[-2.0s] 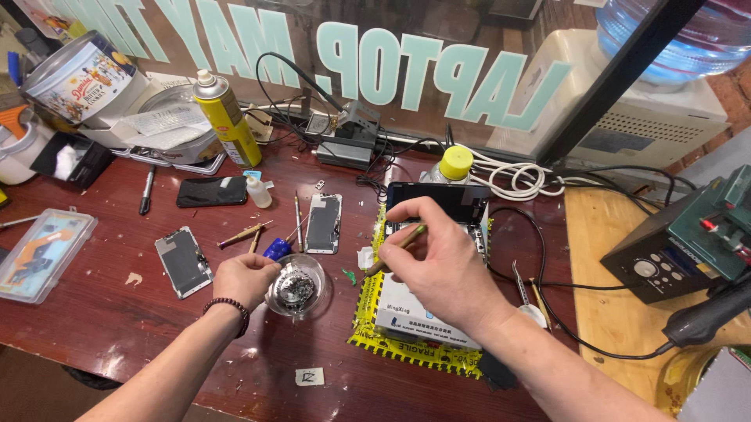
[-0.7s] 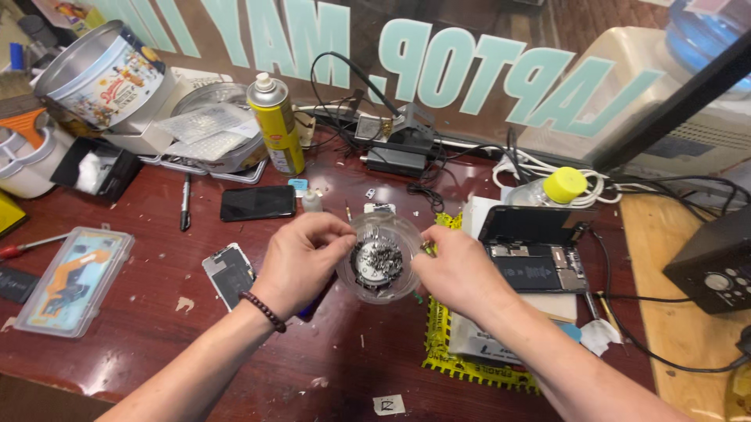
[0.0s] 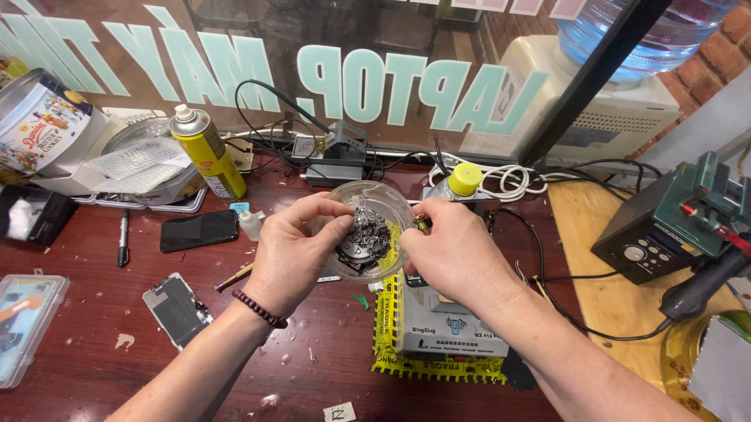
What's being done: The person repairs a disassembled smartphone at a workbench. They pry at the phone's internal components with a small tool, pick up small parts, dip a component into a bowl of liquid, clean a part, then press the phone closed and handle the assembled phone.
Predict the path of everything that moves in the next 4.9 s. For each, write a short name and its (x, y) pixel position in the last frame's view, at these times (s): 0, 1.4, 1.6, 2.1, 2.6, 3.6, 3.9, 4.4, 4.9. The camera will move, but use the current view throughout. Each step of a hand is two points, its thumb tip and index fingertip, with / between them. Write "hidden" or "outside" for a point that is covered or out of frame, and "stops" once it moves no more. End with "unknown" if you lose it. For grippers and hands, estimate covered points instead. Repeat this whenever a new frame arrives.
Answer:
clear round plastic dish: (368, 231) (337, 254) (342, 252) (334, 243) (329, 247) (334, 244) stops
round magnet covered in screws: (364, 239) (324, 260) (328, 261) (323, 250) (318, 260) (327, 257) (328, 256) (328, 251) (334, 252)
brass precision screwdriver with green ring: (421, 226) (373, 189) (385, 189) (381, 197) (363, 215) (365, 219) (367, 219) (367, 226) (368, 228)
left hand: (347, 223)/(349, 216) (307, 237)/(314, 232) (314, 235)/(322, 229) (311, 225)/(315, 225) (311, 232)/(315, 230) (316, 228)/(319, 224) (317, 229)/(320, 224) (315, 226)/(318, 221) (305, 221)/(309, 219)
right hand: (409, 235)/(403, 225) (381, 148)/(365, 184) (400, 142)/(377, 179) (351, 211)/(351, 205) (329, 250)/(342, 224) (346, 237)/(342, 224) (345, 233)/(347, 226) (338, 261)/(343, 227) (352, 257)/(352, 219)

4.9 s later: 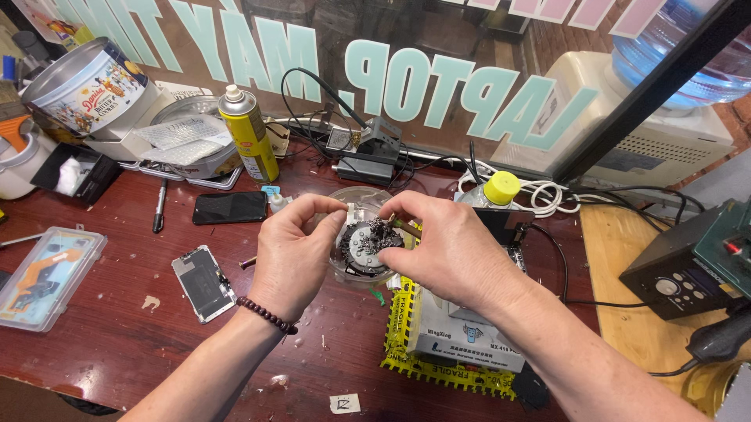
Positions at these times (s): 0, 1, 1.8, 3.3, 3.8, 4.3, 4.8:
clear round plastic dish: (367, 237) (369, 242) (378, 257) (348, 243) (359, 243) (356, 237) (352, 242)
round magnet covered in screws: (368, 247) (368, 252) (378, 258) (350, 223) (355, 222) (358, 218) (360, 235)
brass precision screwdriver with green ring: (406, 227) (399, 236) hidden (404, 241) (416, 264) (414, 255) (415, 251)
left hand: (342, 213)/(346, 212) (345, 217)/(350, 215) (352, 222)/(358, 225) (324, 213)/(328, 209) (324, 218)/(335, 198) (326, 230)/(347, 195) (328, 230)/(336, 196)
right hand: (387, 254)/(389, 217) (380, 265)/(377, 213) (394, 248)/(384, 251) (390, 248)/(376, 228) (398, 248)/(380, 230) (399, 242)/(381, 224) (391, 244)/(383, 226)

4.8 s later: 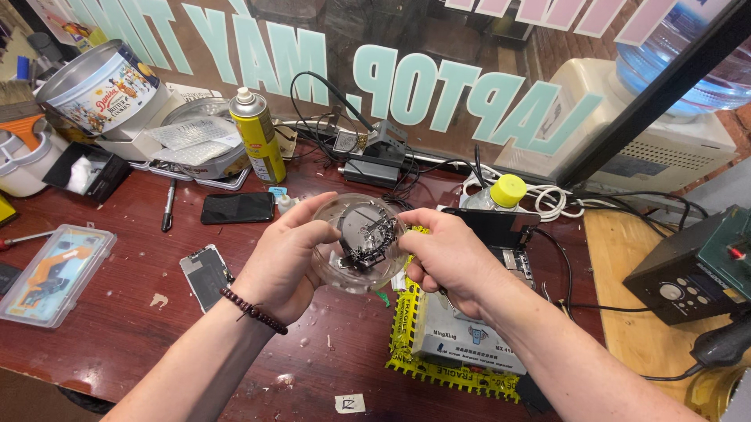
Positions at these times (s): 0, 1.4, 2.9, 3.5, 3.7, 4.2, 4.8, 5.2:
clear round plastic dish: (358, 243) (355, 235) (363, 256) (362, 255) (365, 254) (364, 255) stops
brass precision screwdriver with green ring: (420, 252) (414, 223) (414, 227) (443, 172) (425, 184) (417, 196) (414, 201) (415, 202)
left hand: (335, 230)/(342, 197) (341, 228)/(335, 176) (345, 229)/(345, 215) (341, 227)/(340, 217) (345, 227)/(342, 219) (344, 227)/(343, 220) (345, 230)/(344, 223) (346, 233)/(346, 226)
right hand: (397, 244)/(388, 226) (388, 226)/(388, 213) (384, 228)/(381, 229) (465, 135)/(432, 164) (410, 183)/(414, 177) (393, 200)/(395, 199) (388, 209)/(393, 206) (390, 209)/(395, 206)

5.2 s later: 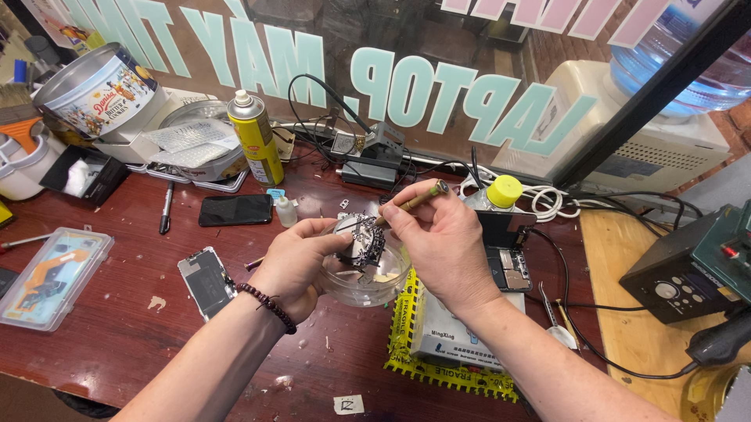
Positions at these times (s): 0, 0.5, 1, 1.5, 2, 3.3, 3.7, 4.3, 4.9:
clear round plastic dish: (364, 261) (360, 268) (353, 319) (360, 320) (360, 320) (352, 316) (364, 330) stops
round magnet covered in screws: (360, 240) (357, 245) (354, 305) (362, 314) (362, 314) (359, 316) (380, 326) stops
brass precision screwdriver with green ring: (413, 203) (425, 197) (438, 210) (447, 205) (438, 211) (477, 228) (520, 222) (509, 234) (510, 216)
left hand: (345, 234)/(345, 227) (342, 244)/(340, 236) (345, 300)/(341, 286) (370, 264)/(371, 257) (383, 227)/(391, 225) (348, 299)/(348, 293) (440, 252)/(441, 244) (453, 253)/(449, 249) (450, 252)/(445, 249)
right hand: (388, 209)/(393, 207) (418, 191)/(415, 193) (427, 200)/(430, 212) (434, 197)/(436, 207) (434, 199)/(433, 209) (467, 223)/(464, 228) (521, 210)/(515, 211) (507, 221)/(505, 220) (496, 214)/(557, 174)

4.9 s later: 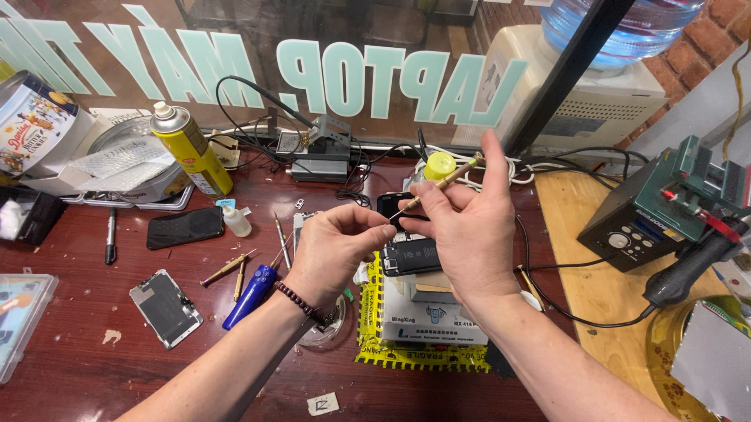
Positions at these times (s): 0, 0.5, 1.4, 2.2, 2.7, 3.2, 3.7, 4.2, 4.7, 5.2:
brass precision screwdriver with green ring: (439, 185) (436, 191) (469, 192) (491, 225) (489, 225) (488, 225) (488, 226) (479, 224) (471, 221) (472, 216)
left hand: (391, 230)/(387, 229) (395, 231)/(389, 232) (385, 227)/(386, 223) (372, 240)/(388, 238) (373, 240)/(390, 242) (373, 241)/(390, 243) (375, 241)/(391, 243) (374, 241)/(391, 244) (377, 239)/(393, 243) (378, 239)/(397, 243)
right hand: (422, 186)/(480, 137) (420, 188)/(462, 141) (455, 192)/(495, 149) (478, 231)/(495, 193) (476, 232)/(491, 193) (475, 233)/(489, 194) (475, 232)/(490, 196) (465, 237)/(471, 200) (462, 231)/(462, 193) (464, 225)/(463, 188)

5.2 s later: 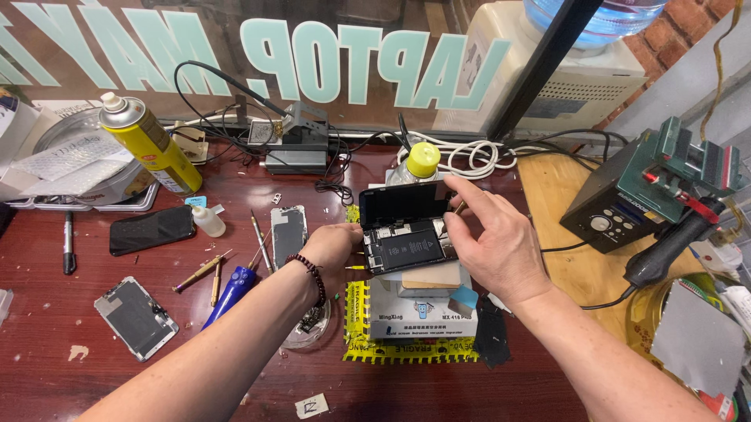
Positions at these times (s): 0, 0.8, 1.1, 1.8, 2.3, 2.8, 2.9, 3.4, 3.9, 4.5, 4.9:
brass precision screwdriver with green ring: (458, 211) (460, 210) (449, 209) (535, 255) (503, 326) (503, 326) (503, 326) hidden hidden hidden hidden
small white wipe: (499, 302) (499, 302) (499, 302) (499, 302) (507, 296) (536, 260) (533, 266) (443, 284) (422, 243) (421, 244) (405, 243)
left hand: (360, 232)/(380, 235) (362, 232)/(380, 235) (360, 233)/(378, 235) (349, 227)/(370, 235) (327, 207)/(345, 225) (347, 223)/(345, 235) (382, 251)/(383, 253) (412, 268)/(414, 258) (351, 252)/(354, 237) (352, 241)/(360, 235) (350, 236)/(360, 238)
right hand: (448, 217)/(447, 178) (451, 217)/(454, 183) (444, 219)/(443, 181) (527, 239)/(527, 244) (508, 295)/(514, 292) (528, 260)/(529, 261) (525, 263)/(525, 265) (417, 284)/(412, 258) (433, 238)/(434, 235) (432, 243)/(433, 241) (413, 245)/(417, 240)

